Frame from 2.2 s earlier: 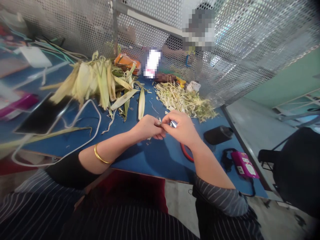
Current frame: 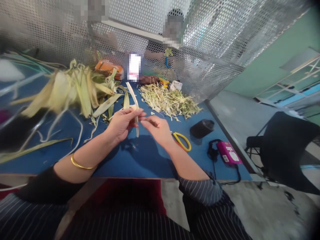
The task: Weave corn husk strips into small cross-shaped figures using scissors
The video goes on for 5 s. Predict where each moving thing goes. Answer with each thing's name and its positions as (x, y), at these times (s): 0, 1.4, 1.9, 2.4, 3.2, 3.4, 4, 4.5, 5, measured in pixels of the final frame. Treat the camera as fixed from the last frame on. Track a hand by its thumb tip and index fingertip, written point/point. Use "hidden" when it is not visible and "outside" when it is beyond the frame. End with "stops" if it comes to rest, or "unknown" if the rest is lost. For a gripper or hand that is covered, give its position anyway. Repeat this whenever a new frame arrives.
woven corn husk strip figure: (137, 111) (141, 112) (150, 123) (149, 128) (147, 121) (143, 117) (141, 118) (142, 114) (142, 115)
left hand: (143, 111)/(143, 113) (143, 115)/(145, 114) (153, 126)/(151, 133) (155, 135)/(156, 140) (148, 119)/(152, 124) (144, 115)/(148, 119) (145, 117)/(145, 120) (145, 117)/(148, 115) (145, 118)/(147, 119)
right hand: (143, 121)/(143, 124) (143, 127)/(146, 133) (150, 117)/(150, 122) (143, 125)/(146, 131) (161, 112)/(158, 114) (147, 123)/(145, 120) (149, 126)/(149, 130) (149, 121)/(149, 126) (144, 128)/(145, 134)

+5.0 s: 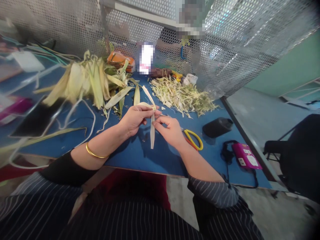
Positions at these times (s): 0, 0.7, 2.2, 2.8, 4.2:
woven corn husk strip figure: (154, 109) (160, 114) (164, 128) (164, 130) (157, 113)
left hand: (158, 112)/(159, 113) (161, 118)/(161, 117) (167, 131)/(166, 138) (165, 128)/(165, 132) (158, 113)/(156, 113)
right hand: (155, 123)/(156, 129) (171, 108)/(166, 114) (159, 118)/(161, 122) (159, 116)/(159, 120) (161, 116)/(158, 119)

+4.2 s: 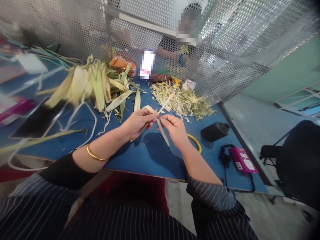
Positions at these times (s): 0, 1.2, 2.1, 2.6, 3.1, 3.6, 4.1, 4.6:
woven corn husk strip figure: (157, 116) (158, 120) (159, 122) (156, 115) (152, 114) (153, 114) (159, 130) (157, 126)
left hand: (158, 116)/(157, 117) (159, 121)/(159, 121) (162, 122)/(161, 126) (156, 109)/(158, 116) (154, 112)/(151, 119) (157, 112)/(156, 116) (167, 137)/(162, 141) (160, 124)/(158, 129)
right hand: (161, 120)/(159, 122) (161, 121)/(159, 123) (163, 118)/(160, 117) (166, 115)/(163, 114) (156, 124)/(157, 128) (156, 127)/(156, 132) (157, 124)/(158, 129) (160, 127)/(159, 126)

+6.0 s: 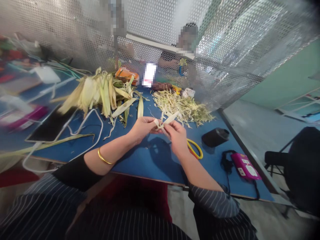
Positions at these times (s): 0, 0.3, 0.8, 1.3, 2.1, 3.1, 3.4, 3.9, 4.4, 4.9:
woven corn husk strip figure: (160, 125) (161, 125) (161, 124) (156, 118) (163, 126) (160, 124) (162, 125) (161, 124) (163, 126) (165, 136)
left hand: (163, 121)/(164, 124) (163, 123)/(162, 125) (165, 125)/(162, 127) (158, 118)/(155, 118) (166, 130)/(164, 130) (162, 124)/(161, 125) (164, 127)/(163, 128) (164, 125)/(162, 126) (164, 128)/(164, 129) (165, 136)/(166, 138)
right hand: (165, 124)/(165, 127) (165, 124)/(166, 128) (165, 124)/(164, 126) (163, 129)/(158, 122) (166, 126)/(166, 128) (179, 134)/(175, 130) (182, 120)/(178, 122) (170, 131)/(171, 139) (167, 130)/(168, 137) (165, 129)/(166, 131)

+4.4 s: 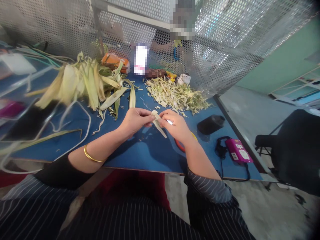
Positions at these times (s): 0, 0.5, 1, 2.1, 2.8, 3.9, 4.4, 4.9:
woven corn husk strip figure: (155, 116) (158, 126) (161, 135) (154, 118) (153, 117) (148, 107) (148, 107) (155, 113)
left hand: (156, 118)/(156, 119) (158, 127)/(159, 129) (161, 138)/(161, 140) (159, 121)/(155, 124) (158, 119)/(154, 122) (152, 109)/(152, 109) (152, 109)/(151, 110) (160, 118)/(158, 119)
right hand: (159, 120)/(162, 128) (157, 119)/(159, 121) (167, 108)/(168, 115) (161, 118)/(160, 122) (165, 113)/(163, 115) (150, 124)/(152, 129) (146, 129)/(150, 134) (163, 111)/(162, 114)

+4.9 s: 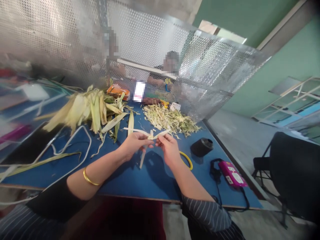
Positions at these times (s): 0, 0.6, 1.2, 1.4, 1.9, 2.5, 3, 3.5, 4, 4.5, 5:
woven corn husk strip figure: (151, 137) (151, 137) (149, 137) (152, 141) (152, 147) (149, 143) (150, 147) (146, 133) (146, 134) (145, 130) (145, 131)
left hand: (156, 141)/(154, 142) (155, 141)/(153, 142) (153, 138)/(151, 142) (154, 143)/(152, 146) (157, 148)/(153, 151) (155, 145)/(154, 149) (156, 149)/(155, 152) (149, 133)/(146, 136) (148, 133)/(146, 138) (149, 134)/(150, 133) (148, 135)/(149, 134)
right hand: (159, 135)/(158, 138) (161, 134)/(160, 138) (173, 130)/(174, 130) (160, 134)/(157, 143) (156, 137)/(155, 141) (145, 136)/(146, 139) (149, 133)/(149, 136) (148, 137)/(151, 141) (152, 136)/(154, 142) (148, 138)/(149, 141) (147, 142)/(148, 147)

